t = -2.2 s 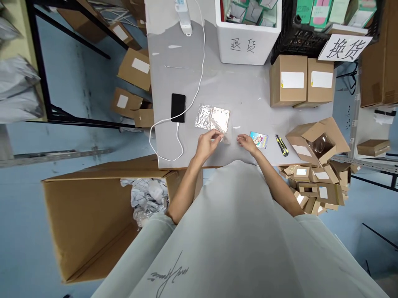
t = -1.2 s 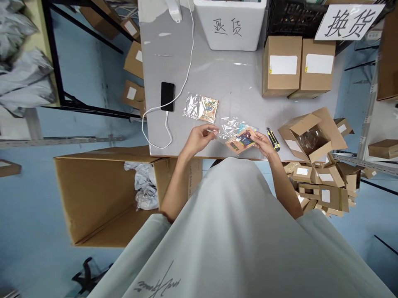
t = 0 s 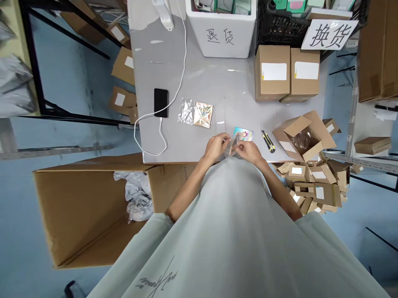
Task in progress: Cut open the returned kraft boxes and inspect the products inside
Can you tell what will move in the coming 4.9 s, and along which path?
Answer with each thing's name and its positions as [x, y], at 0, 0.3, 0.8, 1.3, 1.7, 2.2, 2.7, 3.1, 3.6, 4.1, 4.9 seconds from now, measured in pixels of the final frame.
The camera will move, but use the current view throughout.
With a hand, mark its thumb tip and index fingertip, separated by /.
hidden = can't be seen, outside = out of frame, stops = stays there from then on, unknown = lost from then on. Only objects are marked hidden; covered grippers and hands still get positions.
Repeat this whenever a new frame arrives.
orange booklet with dark rainbow picture: [233, 146] [231, 145] [230, 140] [231, 141] [224, 133] [226, 134] [226, 139] [224, 143] [222, 143] [211, 138] [219, 139]
clear plastic sleeve: [231, 145] [232, 144] [231, 138] [231, 148] [226, 144] [229, 142] [224, 150] [224, 152] [224, 151] [227, 148] [223, 149]
left hand: [230, 141]/[230, 140] [228, 139]/[228, 141] [217, 133]/[217, 136] [227, 140]/[226, 142] [224, 143]/[222, 135] [207, 138]/[208, 139] [225, 143]/[221, 135] [223, 139]/[224, 139] [221, 139]/[221, 140] [207, 132]/[205, 134] [247, 150]/[241, 139]
right hand: [237, 148]/[236, 151] [241, 143]/[240, 148] [249, 141]/[245, 145] [235, 140]/[234, 137] [230, 141]/[227, 143] [248, 133]/[249, 137] [230, 144]/[229, 146] [233, 156]/[229, 139] [228, 136]/[228, 139] [249, 132]/[253, 136] [246, 136]/[249, 139]

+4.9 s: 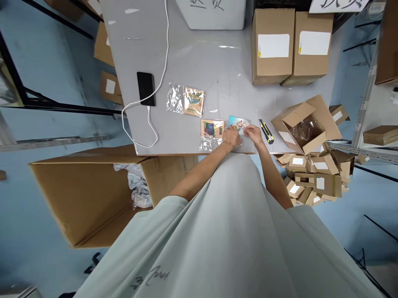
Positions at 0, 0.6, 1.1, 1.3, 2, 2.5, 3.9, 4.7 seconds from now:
orange booklet with dark rainbow picture: [212, 129] [217, 128] [226, 127] [228, 127] [227, 128] [227, 133] [241, 128] [241, 128]
clear plastic sleeve: [218, 141] [230, 140] [237, 140] [241, 142] [234, 145] [227, 146] [270, 134] [300, 134]
left hand: [243, 141]/[237, 130] [239, 138]/[236, 139] [245, 137]/[236, 138] [237, 132]/[231, 134] [234, 134]/[232, 136] unknown
right hand: [242, 127]/[245, 130] [243, 129]/[243, 132] [243, 133]/[246, 136] [249, 133]/[254, 138] [236, 139]/[234, 140] [233, 135]/[235, 135] [273, 135]/[270, 129] [290, 134]/[291, 133]

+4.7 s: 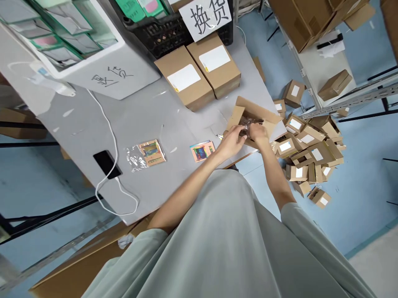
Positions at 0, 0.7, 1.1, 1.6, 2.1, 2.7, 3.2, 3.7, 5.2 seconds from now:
orange booklet with landscape picture: [152, 152] [152, 152] [151, 151] [171, 165] [177, 177] [178, 163] [177, 158] [182, 160] [188, 161]
clear plastic sleeve: [144, 155] [144, 155] [142, 155] [161, 163] [174, 169] [177, 163] [181, 161] [184, 165] [191, 163]
left hand: [244, 137]/[247, 128] [151, 165]/[148, 159] [165, 157]/[148, 150] [180, 179]/[179, 166] [178, 183]/[180, 173] [168, 162]/[171, 166] [178, 163]/[182, 167] [176, 171]/[180, 171] [191, 167]/[191, 166]
right hand: [248, 131]/[248, 130] [187, 150]/[187, 143] [166, 171]/[166, 168] [175, 158]/[175, 154] [181, 168]/[183, 169] [187, 166]/[187, 166] [184, 167]/[185, 168] [190, 167]/[191, 169] [195, 165]/[195, 165]

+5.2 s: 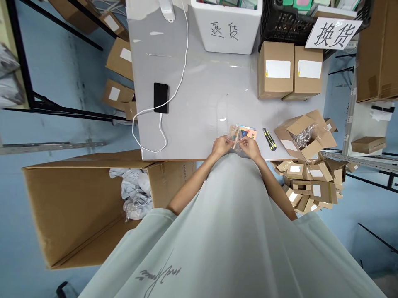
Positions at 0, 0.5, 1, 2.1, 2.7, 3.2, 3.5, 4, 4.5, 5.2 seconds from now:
orange booklet with landscape picture: [235, 137] [233, 140] [226, 138] [241, 143] [239, 143] [239, 144] [239, 144] [239, 144] [239, 145] [213, 137]
clear plastic sleeve: [234, 140] [233, 140] [232, 143] [227, 142] [224, 140] [224, 137] [225, 136] [226, 135] [228, 134] [239, 132]
left hand: [233, 142]/[231, 142] [218, 141]/[219, 141] [227, 143]/[225, 142] [209, 140]/[209, 141] [206, 139]/[204, 137] [212, 141]/[211, 139] [217, 141]/[210, 136] [216, 141]/[215, 141] [226, 141]/[225, 140] [206, 137]/[202, 138]
right hand: [240, 143]/[239, 144] [252, 141]/[251, 142] [239, 147]/[240, 148] [254, 134]/[253, 132] [248, 140]/[249, 141] [250, 143]/[249, 142] [249, 142]/[249, 142] [249, 143]/[248, 142] [249, 142]/[248, 143] [260, 141]/[258, 142]

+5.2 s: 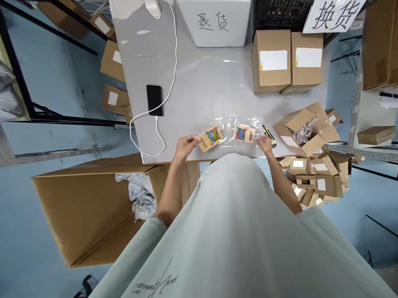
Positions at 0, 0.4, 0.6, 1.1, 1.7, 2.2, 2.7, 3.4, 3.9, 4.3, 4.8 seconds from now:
orange booklet with landscape picture: [210, 137] [196, 130] [227, 134] [235, 131] [235, 131] [235, 131] [243, 132] [229, 137] [216, 137] [223, 139] [232, 141]
clear plastic sleeve: [236, 130] [240, 127] [272, 124] [300, 126] [311, 135] [294, 132] [302, 134] stops
left hand: [202, 137]/[198, 139] [179, 125]/[182, 130] [219, 126]/[218, 131] [264, 137]/[260, 114] [307, 136]/[303, 138] [278, 124]/[279, 120] [239, 138]/[238, 123] [222, 135]/[220, 128] [213, 143]/[216, 137] [223, 148]/[224, 141] [226, 148]/[225, 139]
right hand: [259, 138]/[257, 139] [265, 137]/[265, 137] [288, 140]/[290, 139] [313, 154]/[312, 157] [315, 150]/[315, 151] [291, 139]/[289, 138] [304, 142]/[299, 136] [237, 142]/[233, 140] [220, 160]/[219, 144] [230, 145]/[232, 142] [237, 147]/[235, 142]

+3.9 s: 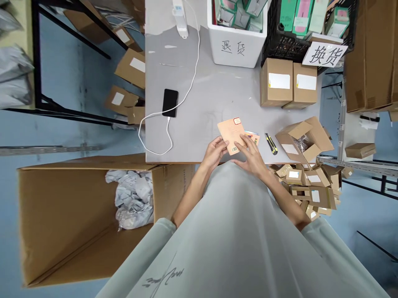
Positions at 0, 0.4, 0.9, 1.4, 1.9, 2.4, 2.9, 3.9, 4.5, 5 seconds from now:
orange booklet with landscape picture: [233, 136] [240, 138] [248, 139] [251, 144] [254, 127] [261, 120] [287, 99] outside hidden hidden
left hand: [230, 141]/[230, 137] [240, 145]/[238, 141] [242, 145]/[239, 140] [244, 144]/[240, 148] [244, 126]/[245, 126] [259, 120]/[250, 116] [280, 106]/[276, 97] [255, 112]/[252, 109] [243, 141]/[240, 138] [245, 141]/[242, 135]
right hand: [232, 159]/[232, 144] [243, 145]/[243, 143] [251, 145]/[247, 143] [255, 140]/[252, 143] [255, 135]/[248, 136] [270, 129]/[260, 133] [290, 110]/[282, 112] [287, 104]/[284, 104] [254, 142]/[255, 141] [260, 134]/[255, 132]

